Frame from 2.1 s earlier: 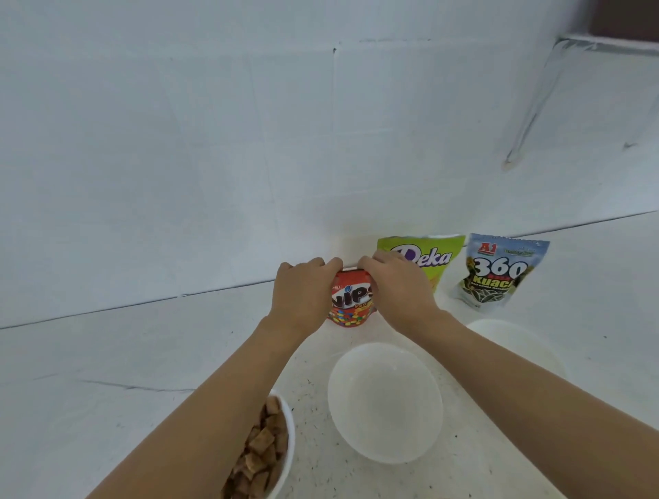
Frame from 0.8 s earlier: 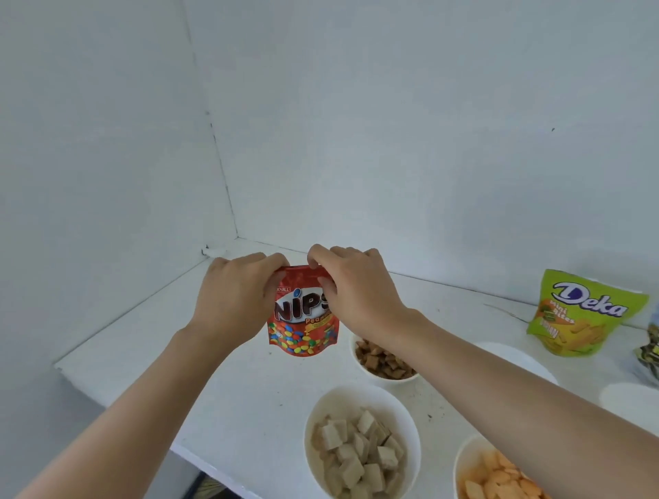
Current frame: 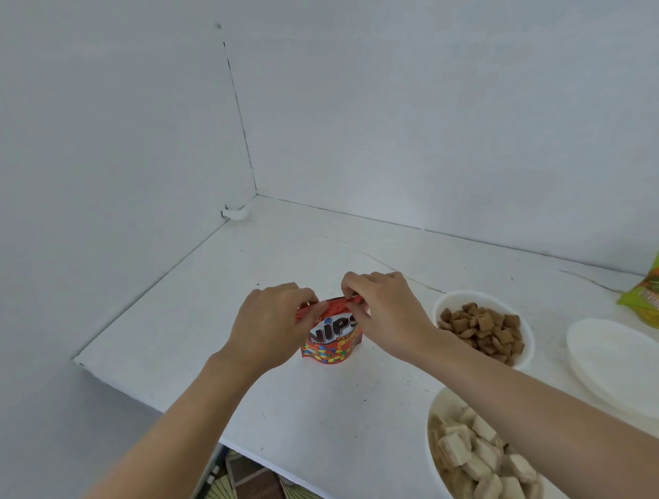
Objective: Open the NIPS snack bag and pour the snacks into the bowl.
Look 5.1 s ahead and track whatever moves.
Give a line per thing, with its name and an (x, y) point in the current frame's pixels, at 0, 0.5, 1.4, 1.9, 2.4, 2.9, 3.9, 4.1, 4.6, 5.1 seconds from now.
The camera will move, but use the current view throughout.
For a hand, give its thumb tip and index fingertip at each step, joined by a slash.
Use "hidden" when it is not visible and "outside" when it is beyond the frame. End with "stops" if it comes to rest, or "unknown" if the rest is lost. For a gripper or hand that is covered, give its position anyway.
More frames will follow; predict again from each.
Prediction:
red NIPS snack bag: (332, 330) (326, 333) (337, 351) (340, 343) (336, 341) (343, 336) (355, 332) (353, 327) (352, 321) (384, 270)
left hand: (322, 297)/(316, 307) (316, 289)/(311, 311) (323, 321)/(328, 327) (322, 303)/(315, 313) (323, 304)/(334, 313) (327, 300)/(317, 317) (341, 302)/(330, 289) (343, 302)/(330, 279) (328, 322)/(331, 311) (354, 278)/(361, 268)
right hand: (353, 301)/(347, 299) (340, 302)/(333, 302) (337, 317)/(330, 315) (342, 314)/(341, 317) (343, 318)/(343, 309) (356, 312)/(357, 315) (366, 303)/(368, 300) (361, 306)/(354, 293) (349, 290)/(338, 294) (392, 232)/(383, 235)

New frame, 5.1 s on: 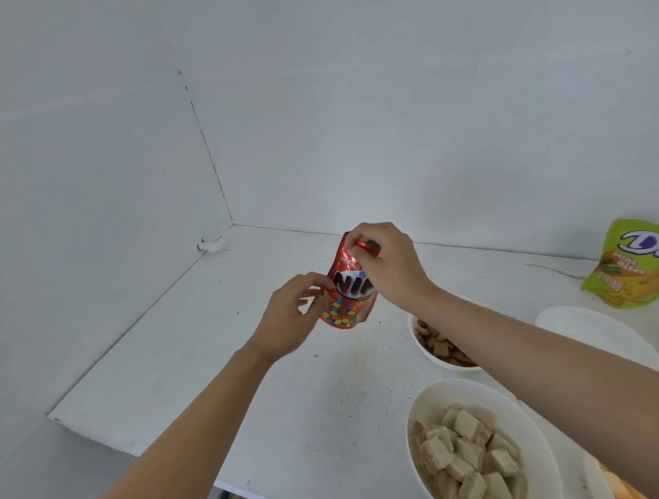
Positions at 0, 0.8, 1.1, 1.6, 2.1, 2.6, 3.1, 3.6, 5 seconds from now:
red NIPS snack bag: (351, 284) (499, 239) (561, 250) (597, 275) (594, 320) (593, 307) (600, 289) (609, 286) (602, 300)
left hand: (324, 295)/(331, 285) (457, 249)/(456, 237) (505, 247)/(512, 237) (540, 255)/(557, 249) (539, 259)/(562, 264) (557, 294)/(571, 297) (569, 274)/(579, 275) (575, 262)/(597, 263) (583, 270)/(607, 269)
right hand: (353, 247)/(345, 250) (536, 194)/(528, 187) (601, 211)/(601, 200) (634, 252)/(647, 243) (618, 288)/(627, 282) (620, 275)/(617, 264) (637, 266)/(639, 250) (643, 276)/(644, 269) (619, 295)/(634, 291)

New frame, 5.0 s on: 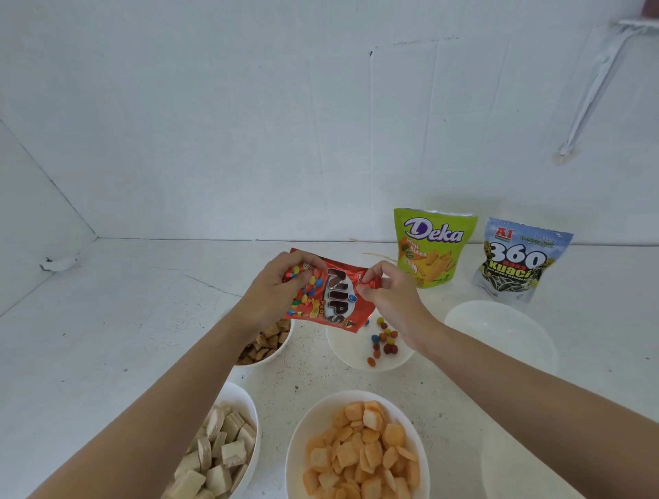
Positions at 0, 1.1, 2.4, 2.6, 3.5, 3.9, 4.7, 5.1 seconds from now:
red NIPS snack bag: (331, 292) (335, 273) (345, 268) (346, 250) (356, 274) (329, 262) (194, 271) outside
left hand: (308, 267)/(324, 265) (318, 242)/(330, 238) (334, 263)/(346, 230) (337, 238)/(341, 211) (346, 254)/(365, 247) (284, 242)/(288, 240) (184, 281)/(168, 264) outside
right hand: (358, 284)/(364, 280) (361, 269)/(371, 269) (351, 285)/(381, 268) (354, 272)/(384, 261) (363, 267)/(367, 258) (350, 263)/(370, 245) (239, 247)/(238, 256) (41, 323)/(23, 327)

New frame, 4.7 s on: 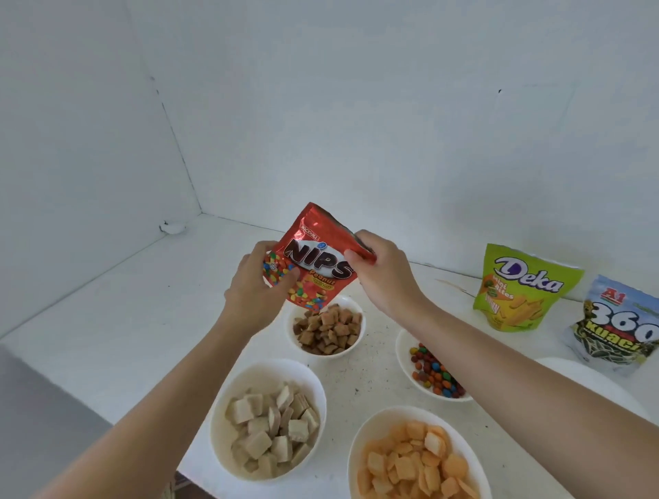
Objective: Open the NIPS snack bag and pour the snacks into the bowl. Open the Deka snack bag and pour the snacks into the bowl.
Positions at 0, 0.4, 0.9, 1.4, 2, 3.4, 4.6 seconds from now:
red NIPS snack bag: (315, 260) (143, 314) outside outside outside hidden hidden
green Deka snack bag: (521, 288) (521, 288) (521, 288) (521, 288) (521, 288) (521, 288) (493, 252)
left hand: (294, 266)/(285, 249) (108, 299)/(110, 294) outside outside outside (442, 219)/(423, 228) (477, 215)/(490, 210)
right hand: (348, 248)/(345, 256) (196, 273)/(185, 272) outside outside outside (484, 234)/(485, 234) (543, 230)/(532, 212)

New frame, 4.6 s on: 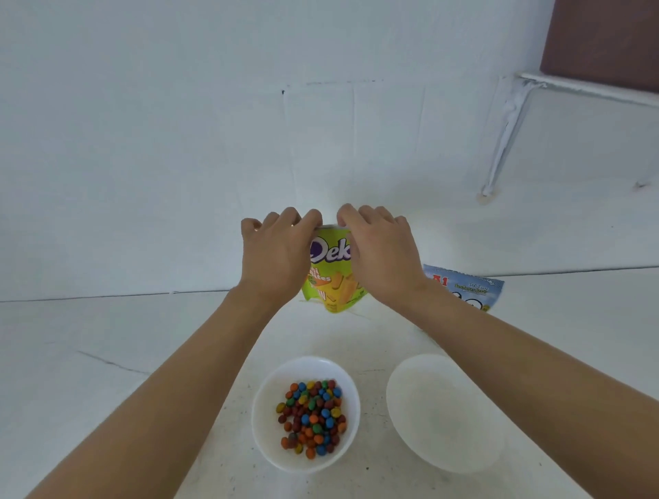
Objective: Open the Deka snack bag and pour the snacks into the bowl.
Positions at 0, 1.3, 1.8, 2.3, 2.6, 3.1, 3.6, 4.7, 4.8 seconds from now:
green Deka snack bag: (332, 268) outside outside outside outside outside outside outside outside
left hand: (297, 238)/(308, 229) outside outside outside outside outside outside outside outside
right hand: (361, 241)/(346, 225) outside outside outside outside outside outside outside outside

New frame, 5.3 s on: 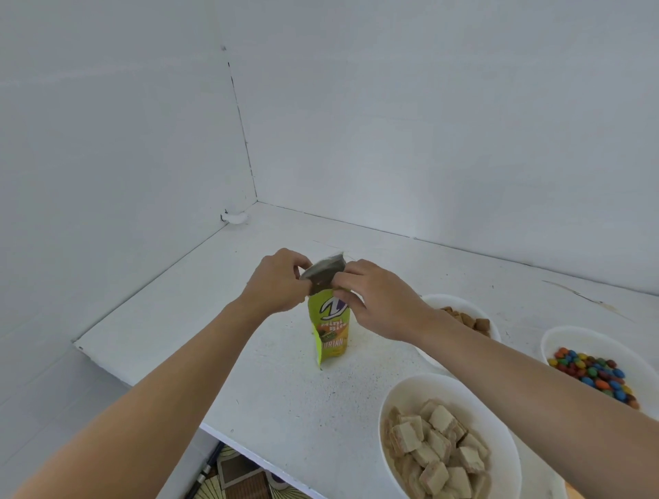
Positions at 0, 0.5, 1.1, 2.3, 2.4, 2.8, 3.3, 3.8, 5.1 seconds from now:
green Deka snack bag: (329, 317) (328, 319) (326, 317) (316, 315) (315, 317) (312, 321) (350, 294) (435, 250) outside
left hand: (306, 280)/(314, 279) (315, 275)/(307, 277) (307, 270)/(311, 274) (290, 277)/(299, 286) (288, 283)/(297, 288) (294, 306)/(307, 290) (336, 283)/(347, 278) (403, 256)/(411, 249) outside
right hand: (337, 289)/(335, 290) (328, 300)/(336, 294) (327, 298)/(337, 291) (327, 297)/(321, 287) (325, 298)/(309, 283) (314, 296)/(288, 283) (357, 243)/(342, 247) (474, 198)/(455, 199) outside

